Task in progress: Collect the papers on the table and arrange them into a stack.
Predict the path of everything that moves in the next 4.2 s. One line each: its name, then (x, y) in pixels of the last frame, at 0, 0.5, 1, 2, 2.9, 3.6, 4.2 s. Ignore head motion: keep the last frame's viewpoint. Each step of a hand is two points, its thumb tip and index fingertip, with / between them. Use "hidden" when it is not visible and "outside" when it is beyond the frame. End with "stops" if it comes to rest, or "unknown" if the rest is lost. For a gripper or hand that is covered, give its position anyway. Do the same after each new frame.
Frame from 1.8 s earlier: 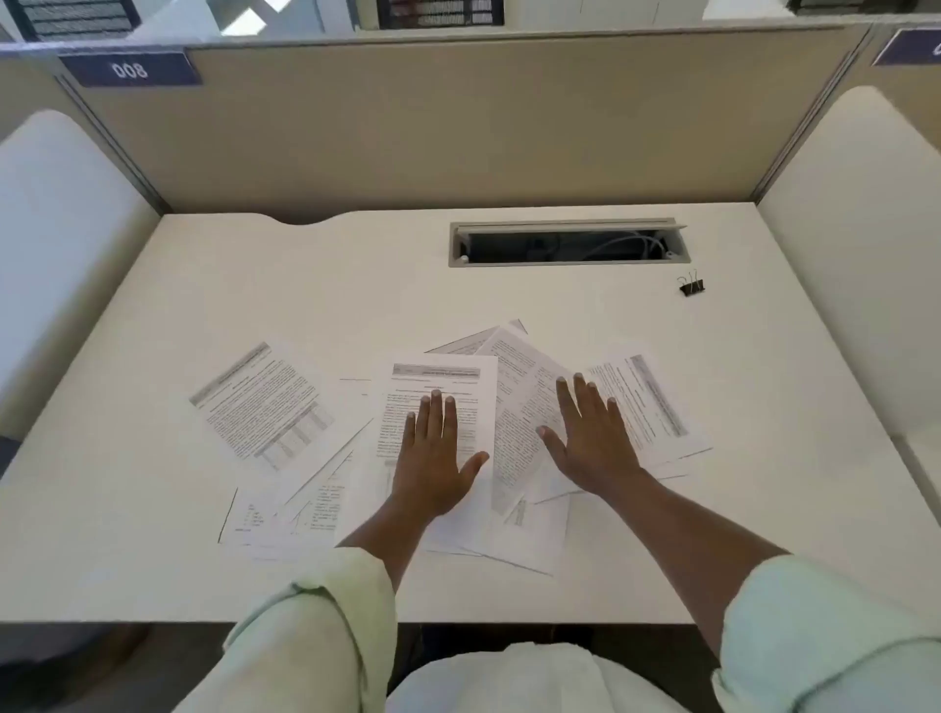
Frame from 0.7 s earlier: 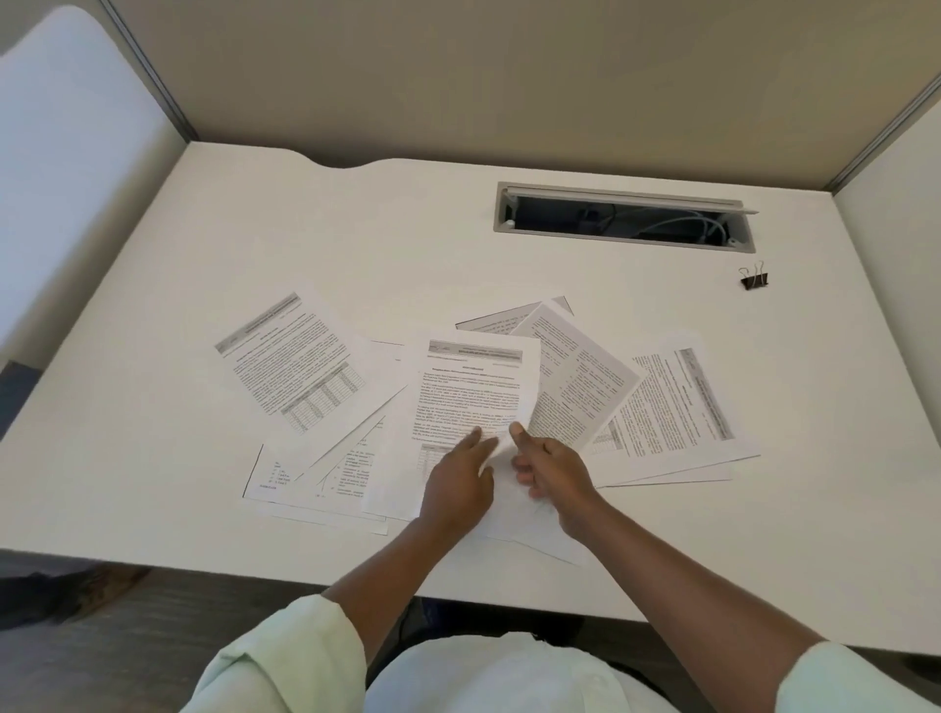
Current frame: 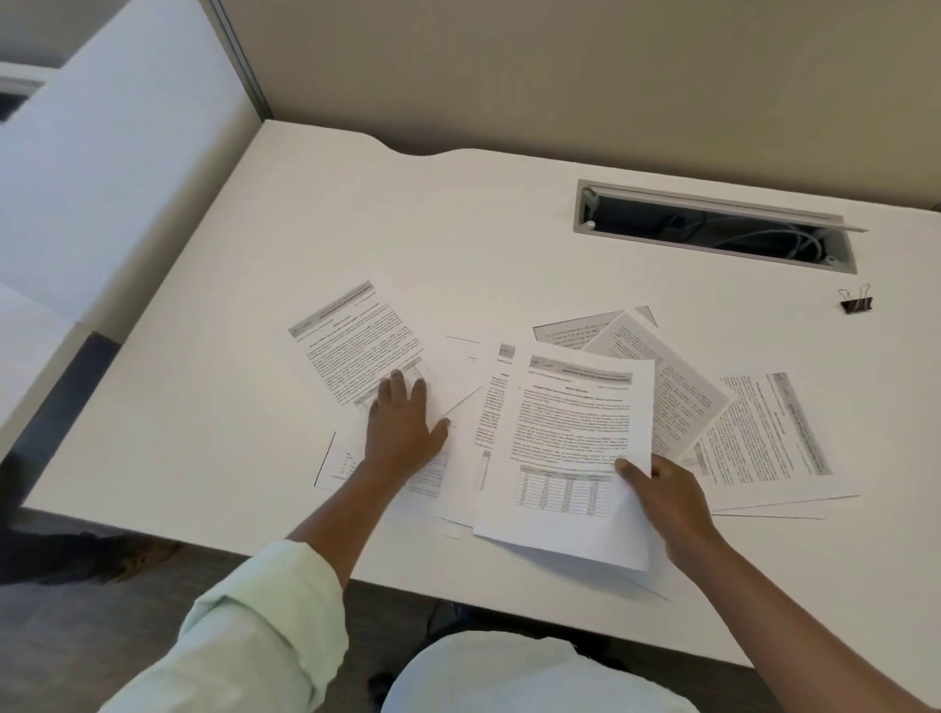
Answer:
stack of printed papers: (570, 453) (556, 449) (569, 450) (569, 448) (579, 464) (563, 444) (581, 373)
printed sheet with table: (365, 353) (362, 349) (565, 418) hidden hidden hidden hidden
printed sheet with table: hidden hidden (370, 355) (341, 354) (555, 466) hidden hidden
left hand: (442, 422)/(414, 385) (418, 430)/(422, 416) (531, 511)/(528, 493) (341, 401)/(354, 384) (448, 446)/(450, 395) (508, 403)/(504, 393) (495, 403)/(498, 365)
right hand: (623, 456)/(619, 457) (605, 469)/(601, 467) (599, 458)/(603, 445) (604, 472)/(612, 446) (614, 491)/(616, 463) (614, 466)/(612, 438) (634, 436)/(633, 408)

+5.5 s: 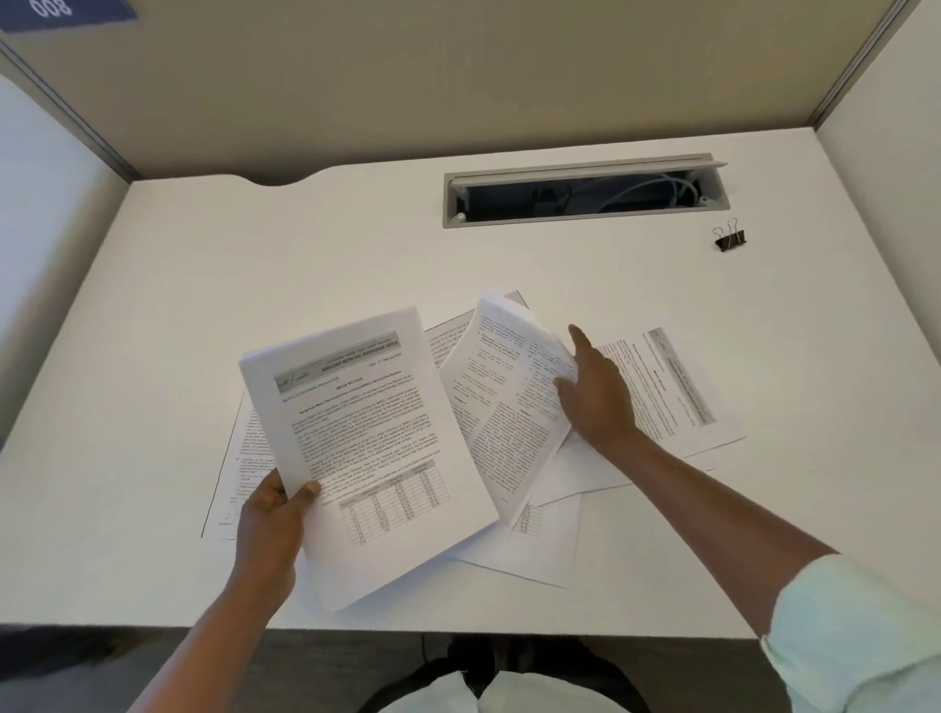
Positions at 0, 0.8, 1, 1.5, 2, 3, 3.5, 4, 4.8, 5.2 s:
stack of printed papers: (368, 448) (524, 390) (522, 429) (439, 461) (390, 491) (397, 487) (360, 495) (363, 476) (388, 446) (391, 450)
printed sheet with table: (640, 404) (640, 404) (640, 404) (604, 407) (584, 414) (564, 387) (517, 368) (516, 382) (523, 386) (512, 318)
left hand: (318, 491)/(315, 461) (445, 398)/(454, 387) (451, 418)/(437, 400) (382, 498)/(377, 472) (336, 535)/(328, 510) (346, 533)/(336, 509) (313, 550)/(299, 525) (312, 518)/(301, 493) (331, 475)/(329, 450) (336, 480)/(333, 455)
right hand: (558, 377)/(576, 328) (588, 320)/(565, 317) (585, 338)/(565, 351) (539, 350)/(542, 347) (494, 394)/(498, 341) (514, 309)/(512, 307) (468, 406)/(459, 421) (512, 348)/(538, 281) (538, 327)/(546, 280) (539, 270)/(555, 219)

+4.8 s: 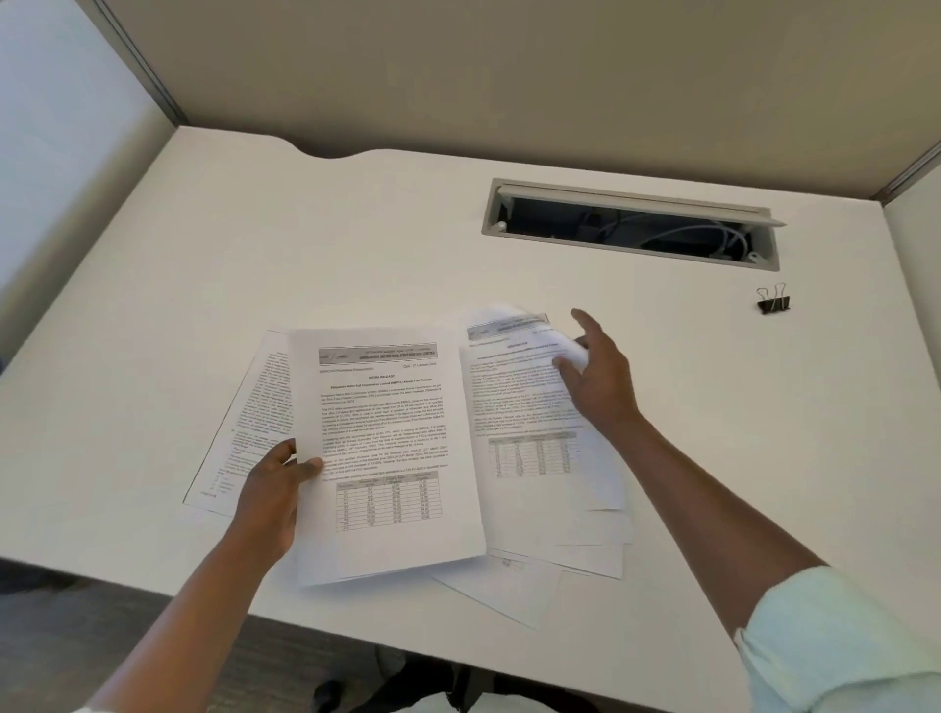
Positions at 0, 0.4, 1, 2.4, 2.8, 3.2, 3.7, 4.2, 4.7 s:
stack of printed papers: (385, 448) (388, 453) (405, 480) (390, 468) (382, 470) (388, 465) (390, 462) (389, 447) (377, 448)
printed sheet with table: (532, 412) (529, 346) (409, 478) hidden hidden hidden hidden hidden hidden
printed sheet with table: hidden (484, 466) (484, 466) (432, 425) (148, 411) (301, 466) hidden hidden hidden
left hand: (323, 467)/(326, 441) (327, 473)/(328, 447) (329, 465)/(341, 459) (333, 477)/(338, 457) (329, 472)/(337, 455) (326, 446)/(337, 442) (328, 468)/(333, 449) (324, 456)/(328, 429) (314, 450)/(317, 426)
right hand: (561, 358)/(579, 312) (579, 309)/(605, 257) (449, 405)/(465, 341) (582, 393)/(597, 399) (503, 366)/(509, 355) (438, 445)/(449, 440) (544, 454)/(617, 463) (546, 454)/(618, 455) (543, 452)/(613, 448)

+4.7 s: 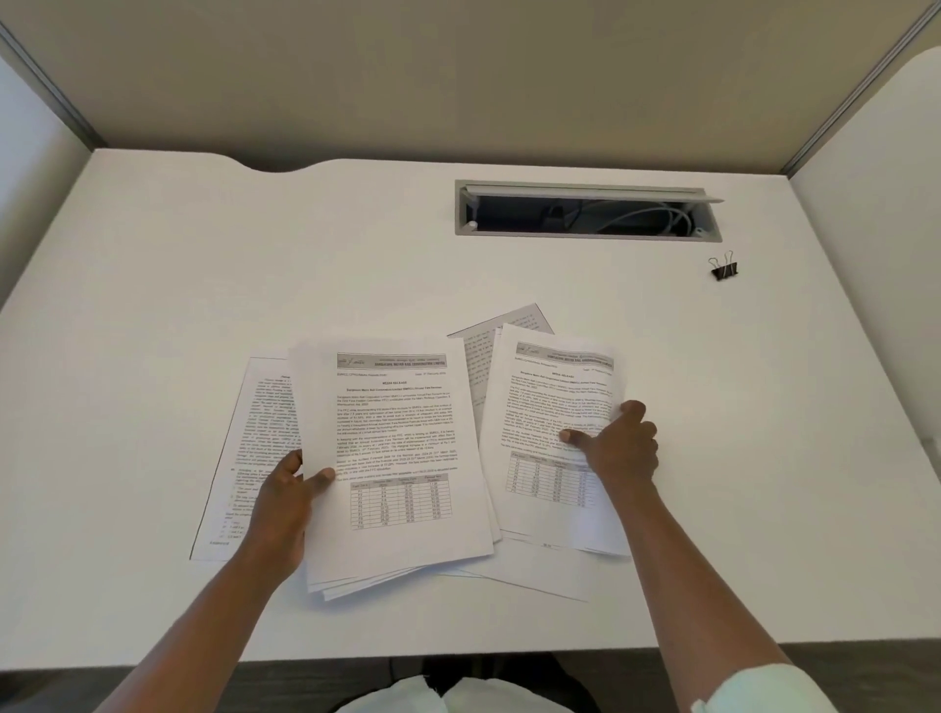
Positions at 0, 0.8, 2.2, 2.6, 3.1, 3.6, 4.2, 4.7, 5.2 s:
stack of printed papers: (397, 459) (399, 462) (397, 462) (399, 472) (396, 455) (387, 454) (382, 452) (382, 449) (367, 447)
printed sheet with table: (559, 437) (543, 436) (542, 373) (434, 415) (396, 449) hidden hidden hidden hidden
gray bordered text sheet: (488, 338) (488, 338) (488, 338) (488, 338) (488, 338) (501, 397) (513, 361) (439, 319) (323, 468)
right hand: (558, 433)/(619, 418) (590, 427)/(605, 423) (606, 355)/(611, 378) (501, 380)/(509, 416) (460, 413)/(469, 399) (559, 415)/(617, 391) (608, 355)/(609, 343) (565, 251)/(556, 246) (430, 332)/(409, 328)

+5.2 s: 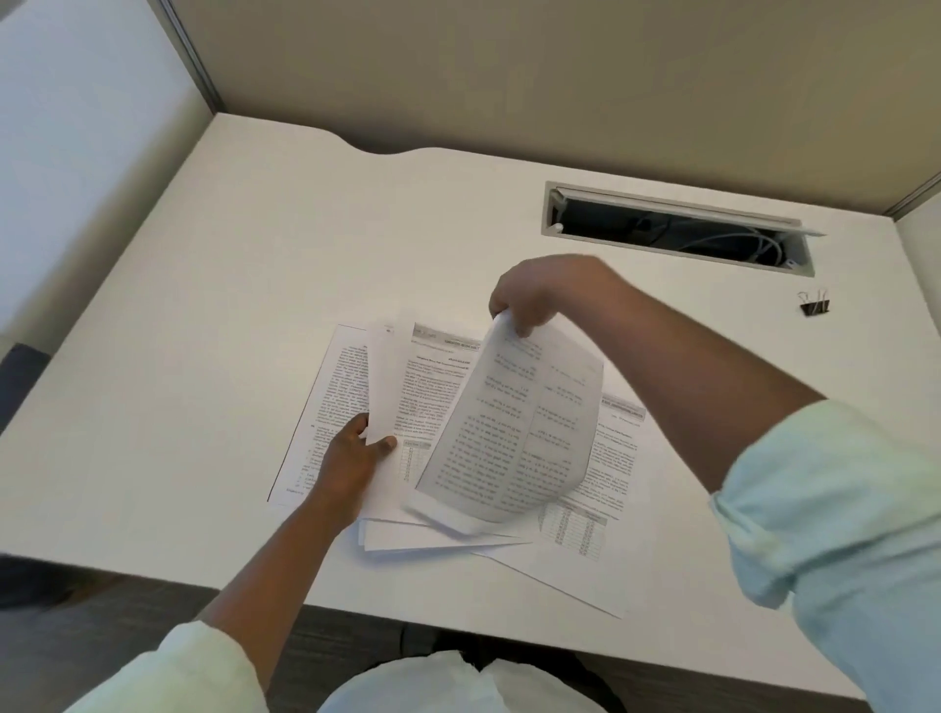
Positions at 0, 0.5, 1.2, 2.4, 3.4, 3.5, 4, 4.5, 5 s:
stack of printed papers: (438, 426) (328, 316) (395, 288) (383, 349) (495, 384) (509, 374) (607, 482) (684, 509) (679, 509)
gray bordered text sheet: (515, 426) (486, 439) (521, 406) (514, 383) hidden hidden hidden hidden hidden
printed sheet with table: (585, 492) (585, 492) (585, 492) (585, 492) (585, 492) (585, 492) (625, 484) (655, 478) (692, 486)
left hand: (394, 441)/(390, 417) (270, 364)/(264, 344) (307, 309)/(322, 280) (327, 383)/(332, 359) (436, 397)/(423, 392) (438, 389)/(415, 387) (541, 469)/(548, 438) (582, 468)/(533, 371) (580, 469)/(556, 381)
right hand: (523, 324)/(499, 318) (513, 320)/(495, 326) (532, 316)/(527, 318) (566, 462)/(566, 437) (549, 424)/(546, 397) (563, 425)/(562, 395) (655, 507)/(649, 477) (731, 544)/(726, 512) (729, 538)/(719, 507)

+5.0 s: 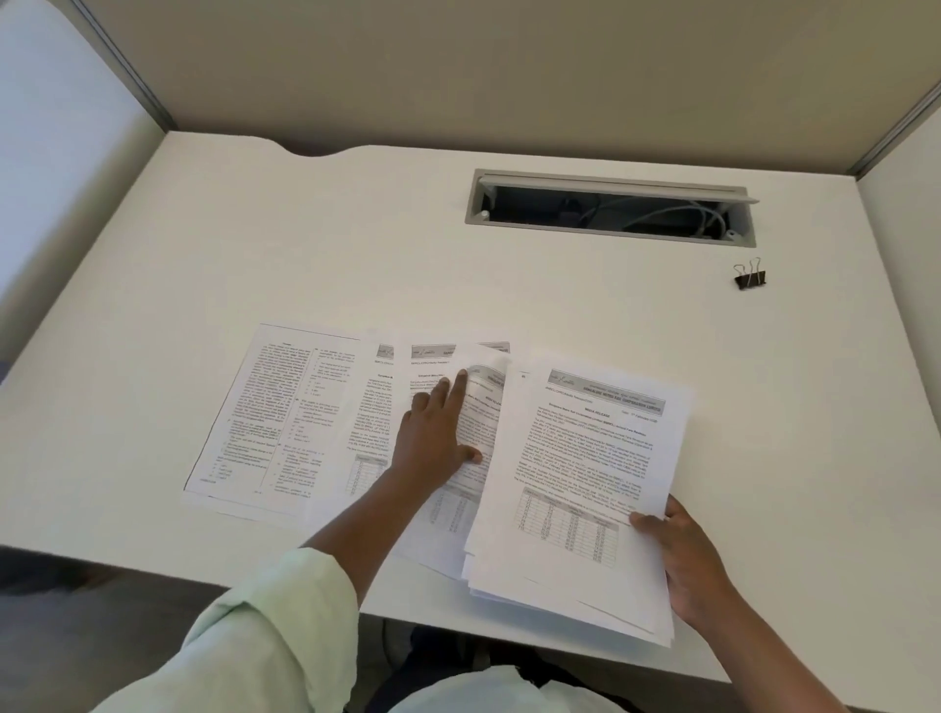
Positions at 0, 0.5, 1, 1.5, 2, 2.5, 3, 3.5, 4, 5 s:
stack of printed papers: (581, 492) (553, 478) (556, 440) (587, 454) (598, 466) (598, 468) (592, 472) (587, 474) (557, 474) (474, 444)
printed sheet with table: hidden hidden (472, 375) (472, 460) (475, 457) (482, 467) hidden hidden hidden hidden
printed sheet with table: (426, 370) (426, 370) (426, 370) (426, 370) (426, 370) (426, 370) (460, 424) (460, 426) (447, 429) hidden
left hand: (482, 455)/(456, 368) (453, 412)/(462, 404) (539, 417)/(540, 376) (489, 386)/(476, 376) (503, 425)/(467, 336) (488, 410)/(483, 350) (441, 385)/(405, 347) (455, 391)/(407, 325) (451, 400)/(435, 330) (437, 405)/(442, 379)
right hand: (626, 521)/(623, 490) (599, 504)/(590, 470) (615, 430)/(592, 426) (625, 451)/(612, 428) (635, 468)/(630, 448) (636, 469)/(631, 448) (628, 473)/(618, 454) (623, 475)/(615, 455) (593, 478)/(588, 460) (504, 449)/(509, 434)

